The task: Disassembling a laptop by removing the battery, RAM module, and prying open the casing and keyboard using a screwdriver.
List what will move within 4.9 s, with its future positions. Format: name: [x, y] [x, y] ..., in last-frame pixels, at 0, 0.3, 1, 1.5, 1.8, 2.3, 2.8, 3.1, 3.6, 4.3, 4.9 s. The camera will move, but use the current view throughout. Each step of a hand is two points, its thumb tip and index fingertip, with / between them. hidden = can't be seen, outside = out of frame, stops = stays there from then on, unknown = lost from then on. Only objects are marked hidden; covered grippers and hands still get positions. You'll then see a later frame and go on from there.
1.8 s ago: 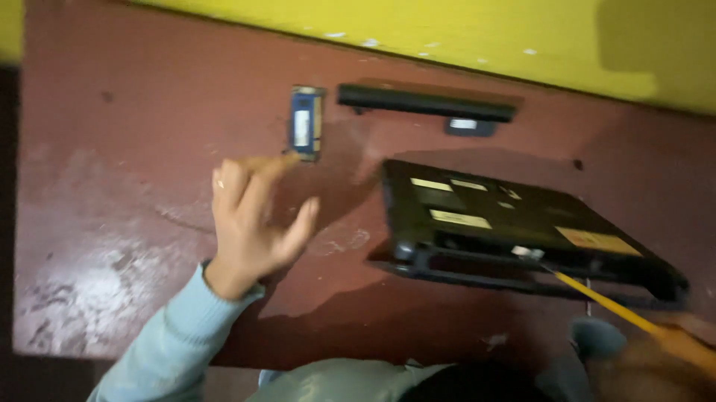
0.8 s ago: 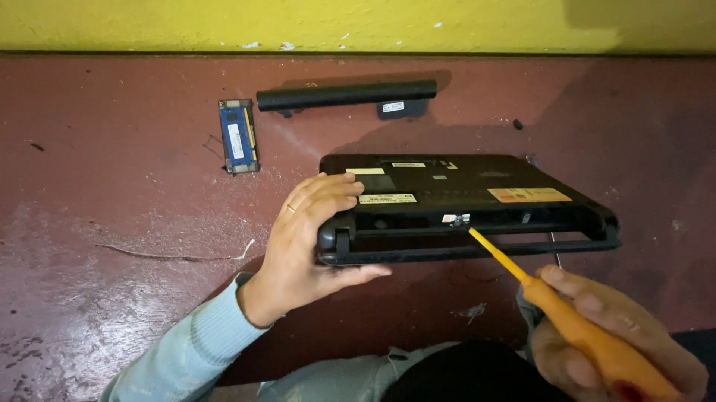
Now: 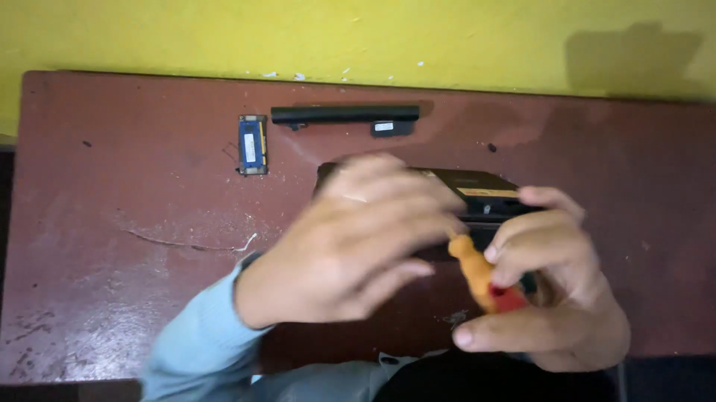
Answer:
black HP laptop: [447, 204] [453, 215] [442, 246] [435, 238] [440, 228] [459, 193] [463, 171] [460, 175] [463, 182] [445, 195] [437, 207]
orange screwdriver with red cap: [474, 268] [487, 268] [486, 259] [484, 251] [479, 238] [476, 245] [479, 244] [483, 226] [506, 225] [495, 214] [490, 214]
left hand: [423, 260]/[445, 220] [487, 280]/[507, 253] [485, 276]/[493, 236] [479, 268]/[489, 230] [486, 251]/[468, 228] [484, 250]/[484, 227] [475, 227]/[490, 214] [480, 233]/[482, 204] [475, 230]/[485, 214] [479, 231]/[488, 197] [467, 230]/[478, 200]
right hand: [457, 316]/[474, 329] [494, 340]/[486, 295] [499, 317]/[489, 279] [493, 296]/[492, 276] [470, 304]/[487, 263] [458, 281]/[475, 269] [468, 275]/[478, 265] [473, 263]/[484, 256] [501, 255]/[496, 252] [483, 244]/[513, 235] [481, 256]/[512, 211]

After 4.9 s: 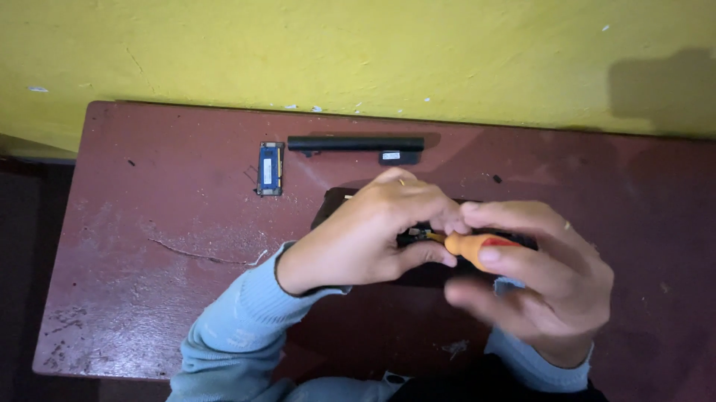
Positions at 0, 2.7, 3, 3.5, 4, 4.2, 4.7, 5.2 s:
black HP laptop: [423, 237] [380, 209] [386, 211] [385, 210] [373, 222] [375, 235] [411, 251] [427, 235]
orange screwdriver with red cap: [470, 247] [441, 301] [404, 284] [393, 285] [359, 277] [338, 282] [359, 263] [365, 274]
left hand: [453, 261]/[462, 233] [315, 242]/[312, 198] [315, 228]/[324, 207] [314, 229]/[326, 206] [295, 249]/[320, 200] [334, 283]/[337, 291] [366, 269]/[372, 264] [369, 250]/[372, 245]
right hand: [462, 287]/[487, 246] [459, 328]/[462, 295] [407, 304]/[424, 282] [385, 299]/[408, 279] [348, 355]/[387, 266] [357, 331]/[344, 316] [353, 335]/[356, 275] [347, 296]/[352, 252]

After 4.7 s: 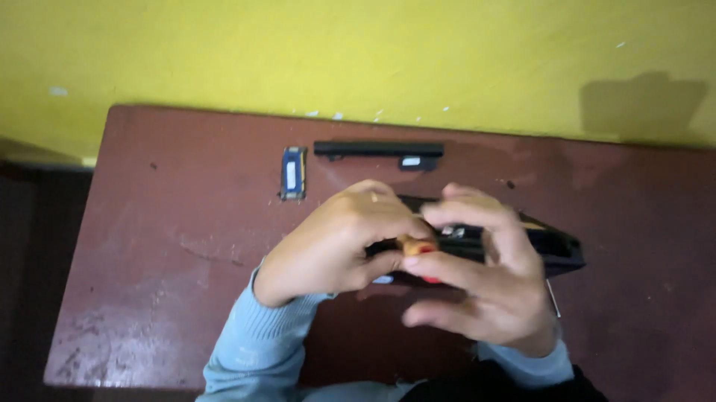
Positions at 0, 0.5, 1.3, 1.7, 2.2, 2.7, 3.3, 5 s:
orange screwdriver with red cap: [418, 249] [424, 260] [425, 242] [435, 240] [436, 240] [437, 244] [452, 242] hidden
left hand: [420, 256]/[427, 251] [424, 238]/[426, 233] [428, 279]/[442, 234] [435, 272]/[445, 225] [426, 250]/[439, 230] [429, 253]/[434, 230] [384, 222]/[393, 196] [279, 201]/[270, 192]
right hand: [415, 318]/[417, 260] [409, 280]/[416, 237] [431, 285]/[428, 264] [439, 274]/[443, 239] [446, 260]/[454, 226] [436, 292]/[437, 229] [446, 260]/[452, 224] unknown

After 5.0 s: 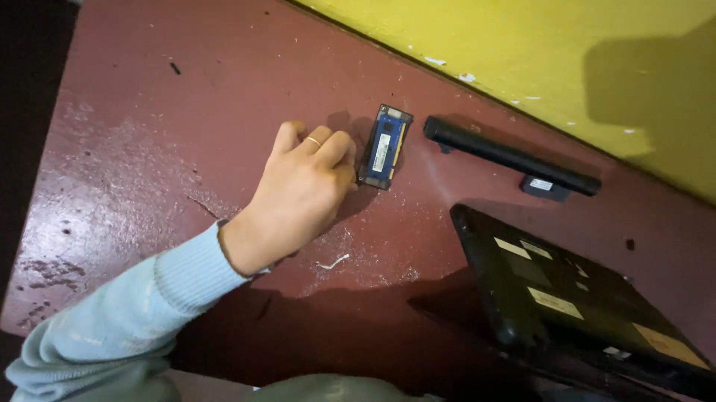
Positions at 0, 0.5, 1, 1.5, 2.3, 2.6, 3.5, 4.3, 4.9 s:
black HP laptop: [582, 304] [582, 304] [582, 304] [517, 300] [517, 340] [501, 318] [490, 289] [501, 279] [501, 279]
orange screwdriver with red cap: hidden hidden hidden [664, 348] hidden hidden [634, 350] stops
left hand: [347, 187]/[341, 176] [351, 187]/[341, 185] [418, 237]/[448, 213] [449, 282]/[460, 222] [477, 304]/[469, 255] [408, 294]/[400, 252] [491, 355]/[509, 297] [482, 301]/[484, 263] [486, 299]/[477, 261]

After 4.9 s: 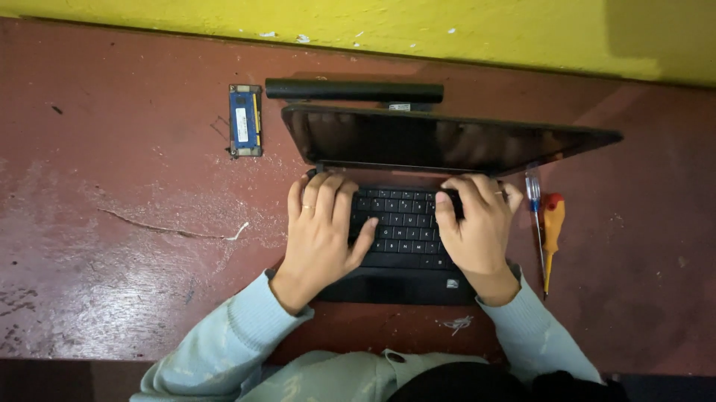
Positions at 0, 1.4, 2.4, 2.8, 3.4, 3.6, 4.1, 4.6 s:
black laptop keyboard: [399, 226] [397, 271] [410, 227] [414, 208] [412, 208] [410, 202] [411, 206] [434, 216]
left hand: [375, 217]/[354, 186] [354, 281]/[321, 248] [332, 223]/[326, 216] [336, 194]/[339, 190] [334, 194]/[336, 189] [333, 192]/[335, 186] [331, 193]/[334, 185] [330, 203]/[334, 190]
right hand: [439, 194]/[444, 188] [490, 293]/[497, 279] [548, 264]/[550, 244] [480, 274]/[478, 261] [470, 270]/[475, 261] [469, 268]/[475, 261] [474, 269]/[476, 263] [472, 276]/[465, 271]

